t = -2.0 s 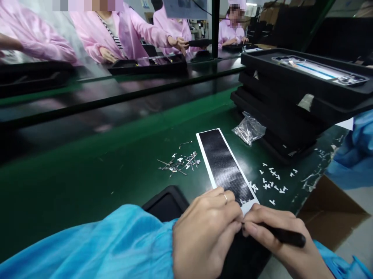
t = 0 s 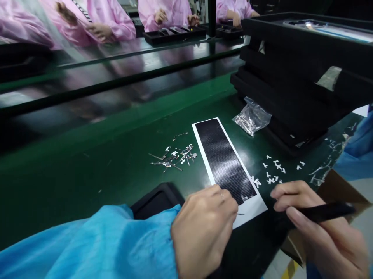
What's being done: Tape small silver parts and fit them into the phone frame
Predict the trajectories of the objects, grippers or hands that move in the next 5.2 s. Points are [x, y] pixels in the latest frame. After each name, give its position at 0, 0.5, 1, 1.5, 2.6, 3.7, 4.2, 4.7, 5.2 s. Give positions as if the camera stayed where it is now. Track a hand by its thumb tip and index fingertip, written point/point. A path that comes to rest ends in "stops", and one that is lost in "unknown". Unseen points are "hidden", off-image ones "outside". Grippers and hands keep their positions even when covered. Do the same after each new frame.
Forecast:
black tweezers: [315, 214] [293, 206] [294, 209] [296, 212] [299, 208] [299, 214] [302, 211] [293, 206] [292, 206]
left hand: [234, 208]/[237, 226] [237, 216]/[239, 226] [241, 223]/[242, 224] [239, 231]/[245, 225] [226, 199]/[241, 202] [238, 208]/[241, 227] [234, 209]/[244, 225] [234, 216]/[242, 227] [233, 215]/[240, 229]
right hand: [285, 210]/[274, 209] [266, 206]/[261, 204] unknown

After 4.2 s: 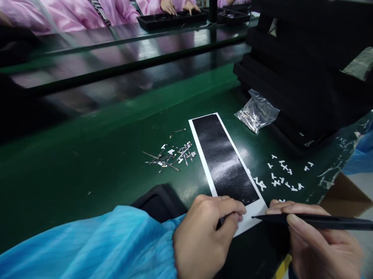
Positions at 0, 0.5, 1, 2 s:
black tweezers: [315, 222] [305, 215] [304, 215] [311, 216]
left hand: [236, 214]/[247, 232] [236, 221]/[245, 235] [235, 221]/[242, 238] [240, 218]/[242, 238]
right hand: [284, 219]/[286, 213] [278, 212]/[276, 208] [275, 211]/[275, 210] [282, 214]/[282, 210]

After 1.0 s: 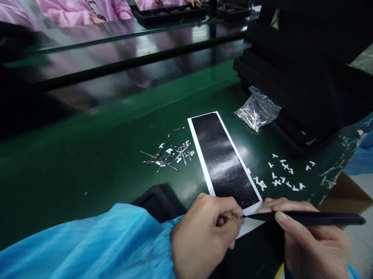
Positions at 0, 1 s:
right hand: [277, 213]/[276, 212] [283, 216]/[284, 212]

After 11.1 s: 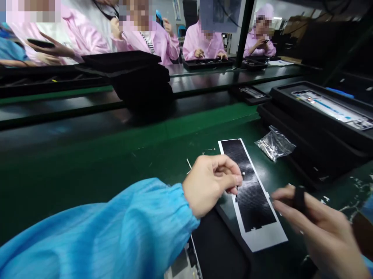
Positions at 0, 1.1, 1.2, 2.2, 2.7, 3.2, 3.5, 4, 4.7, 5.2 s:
black tweezers: [299, 200] [303, 236] [304, 243] [313, 244] [312, 243] [323, 243] [337, 238] [332, 237] [331, 238] [330, 242]
small thin silver part: [237, 193] hidden hidden hidden hidden [266, 240] [265, 230] [263, 216] [265, 217] [265, 219]
left hand: [243, 178]/[241, 178] [274, 213]/[281, 216] [276, 221]/[277, 248] [254, 255]/[269, 245] [255, 248]/[268, 251] [253, 232]/[263, 246] [257, 211]/[266, 217] [255, 216]/[270, 222] [260, 217]/[272, 224] [265, 220]/[270, 227]
right hand: [275, 197]/[271, 190] [274, 225]/[283, 248] [277, 231]/[287, 255] [283, 237]/[284, 237] [283, 233]/[282, 236] [301, 235]/[298, 234] [299, 226]/[303, 224] [297, 225]/[300, 224] [294, 222]/[297, 220] [296, 231]/[298, 225]

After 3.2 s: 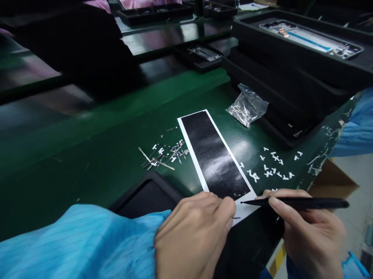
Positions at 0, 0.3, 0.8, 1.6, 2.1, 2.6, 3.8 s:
black tweezers: [295, 203] [309, 199] [304, 200] [304, 200] [302, 206] hidden [299, 226]
small thin silver part: [237, 218] [236, 207] [234, 192] [234, 193] [235, 196] hidden hidden
left hand: [220, 215]/[234, 223] [226, 189]/[236, 193] [224, 194]/[241, 197] [229, 194]/[241, 200] [235, 196]/[239, 204] [236, 184]/[242, 191] [250, 220]/[253, 244]
right hand: [274, 200]/[271, 199] [271, 194]/[275, 190] [268, 194]/[272, 192] [266, 190]/[269, 189] [268, 201]/[269, 195] unknown

